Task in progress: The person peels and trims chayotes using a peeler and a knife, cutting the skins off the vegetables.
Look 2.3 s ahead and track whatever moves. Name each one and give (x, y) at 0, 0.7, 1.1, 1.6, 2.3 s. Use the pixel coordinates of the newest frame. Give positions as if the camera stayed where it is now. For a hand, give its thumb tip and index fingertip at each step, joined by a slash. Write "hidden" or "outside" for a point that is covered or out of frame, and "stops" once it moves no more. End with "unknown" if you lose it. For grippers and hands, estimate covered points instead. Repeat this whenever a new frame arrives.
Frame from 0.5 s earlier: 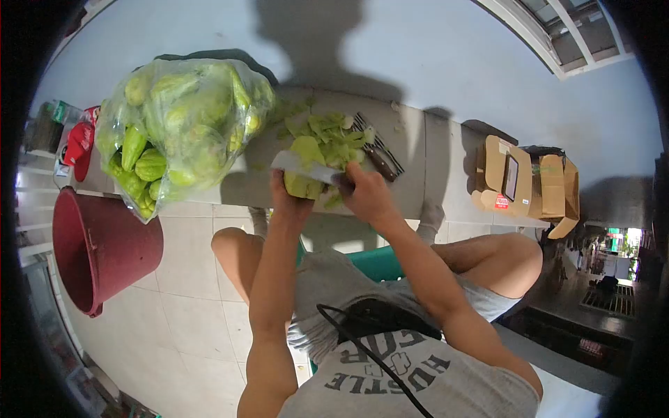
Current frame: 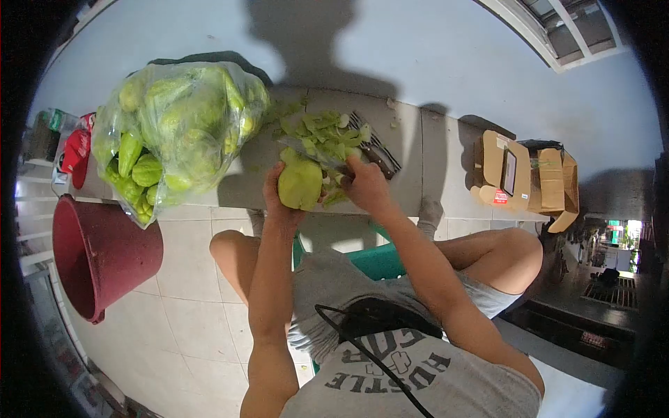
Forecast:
peeled green chayote: (299, 181) (292, 172) (293, 173) (293, 182) (288, 168)
wide-bladed kitchen knife: (324, 161) (327, 152) (288, 192) (307, 165) (338, 145)
left hand: (272, 166)/(304, 159) (269, 161)/(300, 147) (263, 164)/(295, 150) (261, 174)/(294, 155) (263, 157)/(289, 144)
right hand: (343, 183)/(350, 174) (348, 173)/(357, 164) (324, 184)/(333, 175) (330, 177)/(343, 171) (362, 166)/(367, 155)

